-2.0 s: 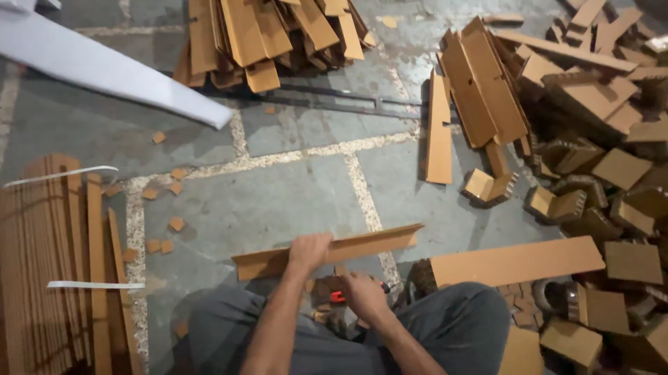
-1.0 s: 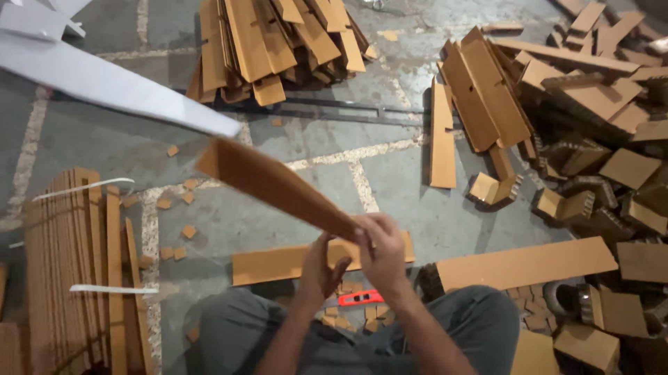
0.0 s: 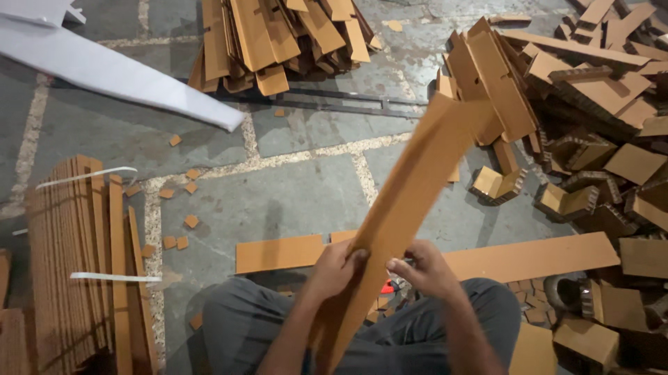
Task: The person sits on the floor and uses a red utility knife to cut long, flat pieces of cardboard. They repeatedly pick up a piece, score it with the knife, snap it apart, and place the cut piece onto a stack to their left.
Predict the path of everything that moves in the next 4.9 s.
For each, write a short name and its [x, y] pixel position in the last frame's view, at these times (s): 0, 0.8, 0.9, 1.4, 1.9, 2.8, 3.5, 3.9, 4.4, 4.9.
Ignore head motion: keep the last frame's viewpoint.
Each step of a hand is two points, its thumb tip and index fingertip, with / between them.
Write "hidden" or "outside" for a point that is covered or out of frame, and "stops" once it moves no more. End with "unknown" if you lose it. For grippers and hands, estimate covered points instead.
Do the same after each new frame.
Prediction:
cardboard angle strip: [391, 224] [327, 209] [313, 209] [309, 140] hidden hidden hidden hidden hidden hidden
bunch of nested cardboard angle strips: hidden hidden hidden hidden hidden [32, 264] [97, 251] [110, 251] [118, 243] [36, 202]
strapped bundle of cardboard angle strips: [78, 262] [78, 262] [78, 262] [78, 262] [78, 262] [39, 265] [72, 250] [71, 259] outside outside
left hand: [367, 251]/[370, 243] [311, 231]/[308, 218] [302, 232]/[300, 218] [258, 250]/[254, 232] [227, 249]/[212, 238] [85, 296]/[25, 314] [137, 293]/[116, 296] [140, 291]/[77, 291] [117, 290]/[77, 295] [37, 283]/[28, 289]
right hand: [391, 261]/[387, 252] [367, 285]/[359, 275] [366, 297]/[351, 290] [348, 242]/[343, 241] [323, 210]/[322, 190] [352, 246]/[351, 222] [353, 239]/[347, 220] [353, 242]/[349, 221] stops

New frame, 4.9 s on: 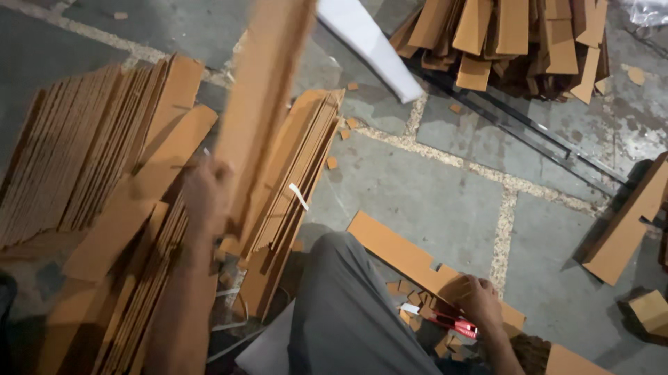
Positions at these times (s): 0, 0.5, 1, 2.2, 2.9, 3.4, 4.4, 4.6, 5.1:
bunch of nested cardboard angle strips: [261, 104] [302, 148] [206, 67] [291, 91] [244, 75] [332, 158] [336, 159] [337, 156] [214, 133]
strapped bundle of cardboard angle strips: [294, 177] [294, 177] [294, 177] [294, 177] [294, 177] [287, 144] [271, 158] stops
left hand: [230, 165]/[221, 165] [267, 188]/[263, 183] [209, 113]/[191, 102] [248, 159]/[235, 162] [239, 89]/[213, 84] [274, 199]/[267, 202] [317, 198]/[309, 189] [315, 191]/[308, 185] [186, 162]/[175, 153]
right hand: [457, 298]/[466, 273] [457, 295]/[463, 274] [454, 298]/[464, 275] [448, 298]/[456, 281] [448, 293]/[458, 276] [448, 292]/[455, 274] [449, 293]/[459, 278] stops

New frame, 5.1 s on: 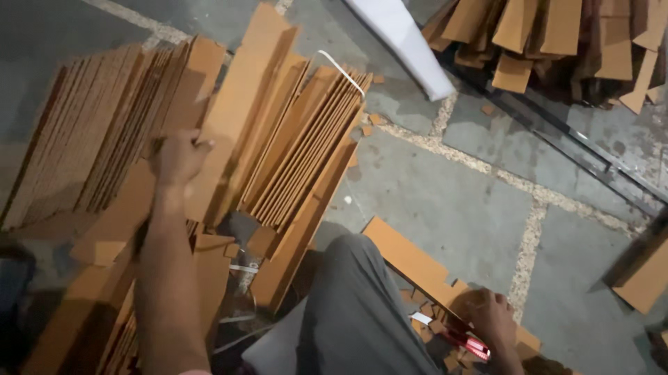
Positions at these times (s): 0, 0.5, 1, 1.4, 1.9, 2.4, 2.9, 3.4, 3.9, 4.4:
notched cardboard angle template: [447, 289] [447, 289] [447, 289] [447, 289] [447, 289] [459, 293] [485, 300] [475, 266] [458, 252] [459, 252]
cardboard angle strip: hidden hidden hidden [319, 137] [315, 133] [338, 120] [470, 258] [478, 254] [461, 244] [462, 244]
bunch of nested cardboard angle strips: [242, 115] [235, 139] [280, 162] [260, 153] stops
left hand: [214, 142]/[204, 132] [228, 163]/[216, 168] [257, 174]/[253, 176] [295, 178]/[281, 160] [323, 160]/[291, 153] [313, 133]/[309, 133] [457, 238]/[453, 236] [403, 219]/[404, 219] [384, 196]/[372, 182] [379, 193]/[374, 181]
right hand: [468, 302]/[480, 288] [470, 304]/[483, 289] [470, 305]/[484, 290] [467, 305]/[483, 289] [465, 310]/[479, 291] [486, 304]/[492, 302] [513, 315]/[509, 304] [519, 276]/[519, 267] [542, 305]/[558, 304] [535, 303]/[552, 306]

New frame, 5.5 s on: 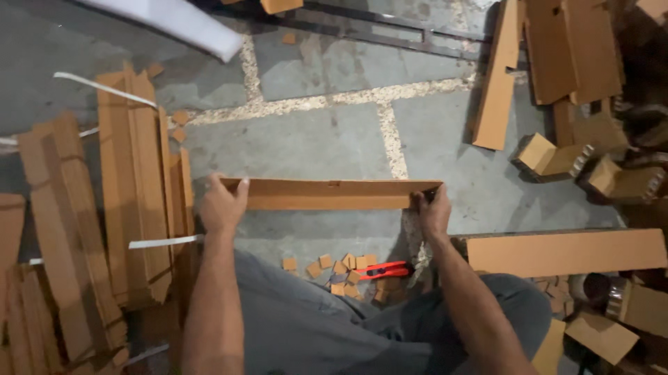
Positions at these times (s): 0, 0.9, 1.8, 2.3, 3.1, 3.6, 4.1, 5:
red utility knife: [380, 271] [380, 271] [346, 206] [343, 199] [352, 208] [358, 206] [349, 188] [406, 259]
notched cardboard angle template: [332, 196] [329, 198] [328, 198] [325, 194] [326, 201] [327, 195] [321, 194] [338, 243]
cardboard angle strip: [332, 183] [332, 185] [335, 183] [333, 181] [333, 185] [336, 182] [330, 180] [343, 207]
left hand: [245, 183]/[223, 179] [319, 189]/[318, 190] [321, 189]/[323, 191] [324, 188]/[324, 189] [328, 188]/[332, 184] [329, 187]/[331, 185] [329, 186]/[330, 186] [344, 240]/[343, 231]
right hand: [419, 194]/[429, 188] [387, 247]/[386, 233] [343, 226]/[350, 210] [340, 215]/[348, 212] [348, 223]/[358, 221] [349, 221]/[359, 218] [345, 201]/[352, 199] [355, 204]/[351, 199]

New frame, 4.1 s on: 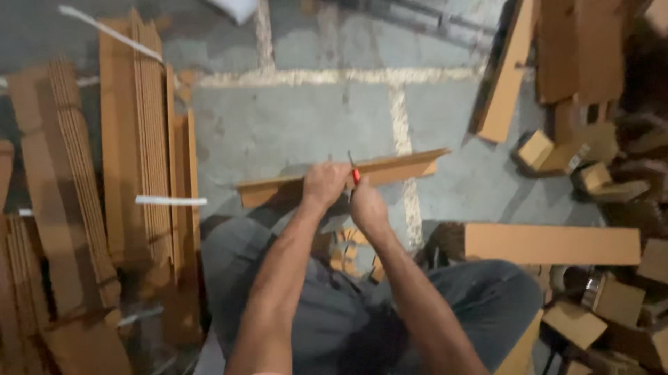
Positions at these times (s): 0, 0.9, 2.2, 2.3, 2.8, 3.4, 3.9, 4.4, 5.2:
red utility knife: [356, 176] [395, 244] stops
notched cardboard angle template: [344, 179] [367, 233] outside outside outside outside [348, 228] [360, 227] [379, 224]
cardboard angle strip: [344, 167] [355, 195] [481, 198] [466, 202] [349, 183] hidden hidden hidden hidden
cardboard angle strip: hidden hidden hidden hidden hidden [110, 170] [132, 140] [144, 132] [370, 187]
left hand: [343, 172]/[343, 172] [355, 227]/[355, 218] [420, 233]/[422, 221] [410, 229]/[412, 217] [341, 211]/[337, 190] [175, 175]/[162, 161] [159, 180]/[97, 175] [119, 166]/[114, 162] [330, 182]/[324, 173]
right hand: [356, 189]/[363, 188] [367, 193]/[363, 188] [434, 240]/[431, 233] [434, 231]/[423, 228] [380, 293]/[375, 284] [394, 78]/[400, 63] [382, 240]/[383, 201] [389, 224]/[386, 201] [404, 211]/[395, 202]

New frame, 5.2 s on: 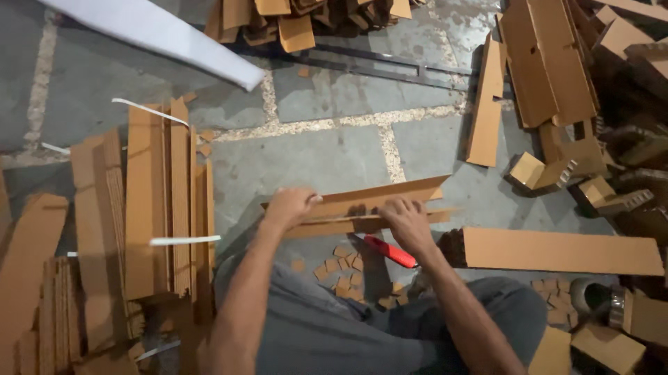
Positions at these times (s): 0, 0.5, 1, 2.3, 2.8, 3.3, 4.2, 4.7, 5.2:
red utility knife: [388, 250] [388, 250] [388, 250] [388, 250] [388, 250] [375, 237] [353, 211] [350, 201] [357, 226]
notched cardboard angle template: [357, 223] [331, 189] [338, 191] [330, 187] [343, 186] [338, 200] [332, 190] stops
cardboard angle strip: [357, 200] [333, 187] [335, 189] [331, 185] [342, 186] [338, 196] [340, 185] stops
left hand: [320, 201]/[314, 195] [261, 198]/[258, 191] [246, 197]/[243, 193] [250, 182]/[238, 186] [327, 195]/[316, 191] [327, 197]/[326, 199] [332, 190]/[333, 192] [334, 192]/[334, 193] [332, 188]/[333, 188]
right hand: [393, 218]/[384, 212] [415, 188]/[413, 182] [416, 192]/[429, 182] [414, 194]/[421, 192] [421, 194]/[428, 189] [385, 245]/[386, 229] [353, 225]/[359, 215] [350, 214]/[357, 214] [358, 234]/[366, 231]

